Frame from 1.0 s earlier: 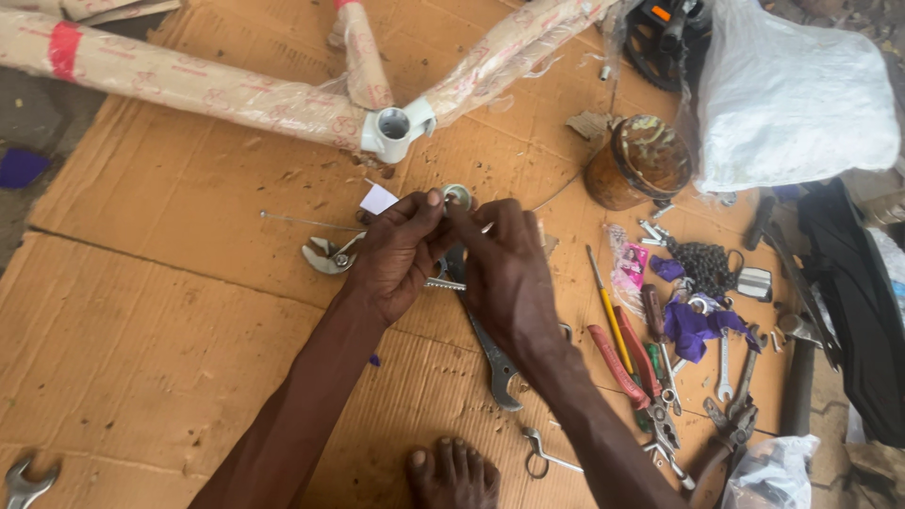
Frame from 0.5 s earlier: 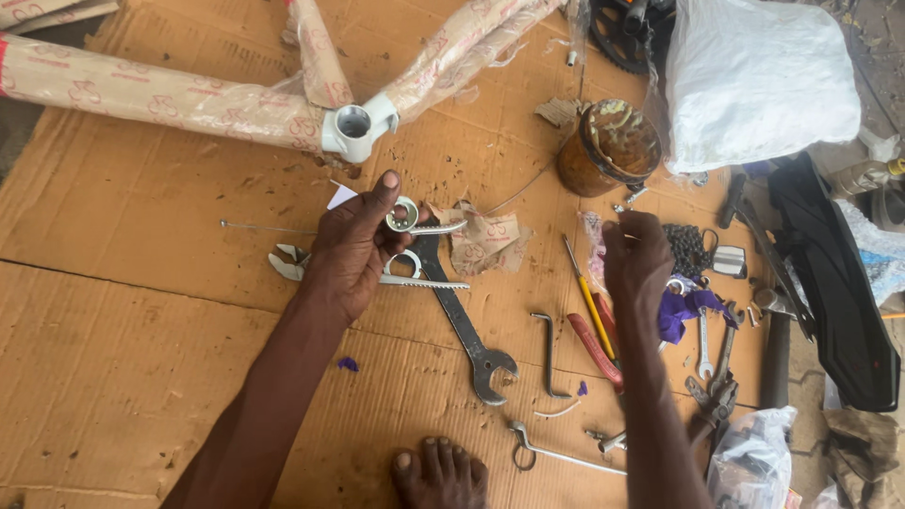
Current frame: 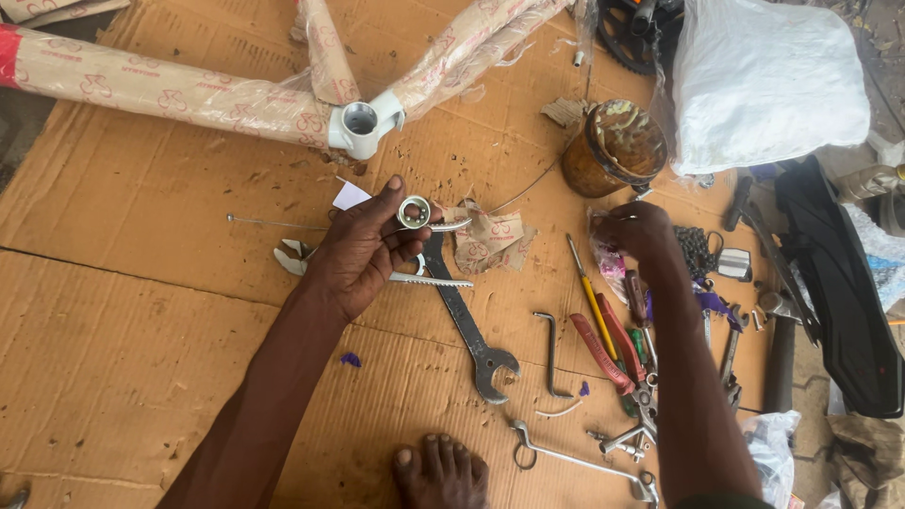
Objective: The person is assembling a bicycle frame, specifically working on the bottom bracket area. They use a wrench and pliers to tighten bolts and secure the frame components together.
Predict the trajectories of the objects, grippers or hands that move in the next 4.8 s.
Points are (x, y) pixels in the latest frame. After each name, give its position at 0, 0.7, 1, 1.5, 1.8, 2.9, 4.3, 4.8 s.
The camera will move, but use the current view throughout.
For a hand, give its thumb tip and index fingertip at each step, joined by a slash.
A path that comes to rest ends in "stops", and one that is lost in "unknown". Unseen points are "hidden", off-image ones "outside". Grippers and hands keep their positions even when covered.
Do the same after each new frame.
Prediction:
silver bearing cup: (413, 212) (432, 189) (426, 182) (407, 174) (461, 177) (414, 184) (423, 188) (423, 189)
small clear plastic bag: (600, 233) (434, 229) (404, 230) (548, 116) (509, 110) stops
left hand: (397, 186)/(416, 203) (404, 178)/(431, 178) (393, 170)/(441, 171) (381, 174)/(401, 165) (449, 187)/(457, 179) (386, 177)/(405, 180) (395, 180)/(412, 187) (396, 186)/(406, 196)
right hand: (603, 225)/(607, 222) (448, 233)/(454, 200) (427, 247)/(430, 194) (511, 182)/(519, 168) (440, 205)/(405, 204) (444, 195)/(434, 180) (450, 221)/(428, 191) (436, 241)/(422, 192)

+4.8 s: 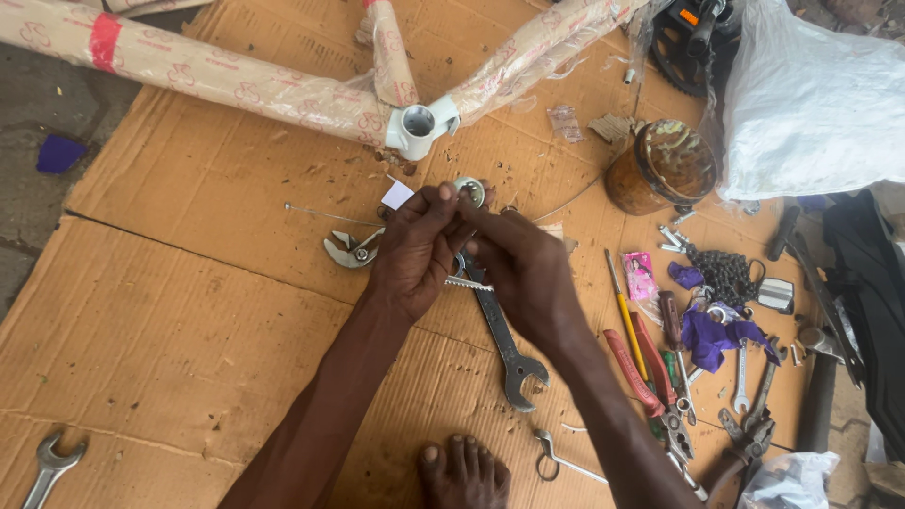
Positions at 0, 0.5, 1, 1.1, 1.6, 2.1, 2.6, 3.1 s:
silver bearing cup: (468, 192) (466, 210) (467, 207) (467, 204) (435, 184) (448, 195) (460, 204) (511, 197)
left hand: (442, 188)/(451, 198) (446, 191)/(458, 202) (441, 196)/(456, 203) (441, 194)/(457, 202) (410, 172)/(430, 173) (427, 181)/(439, 191) (440, 194)/(443, 205) (498, 203)/(497, 200)
right hand: (478, 244)/(469, 195) (484, 221)/(472, 187) (487, 216)/(482, 184) (486, 221)/(483, 193) (470, 281)/(502, 225) (499, 255)/(481, 199) (495, 253)/(467, 221) (473, 230)/(445, 230)

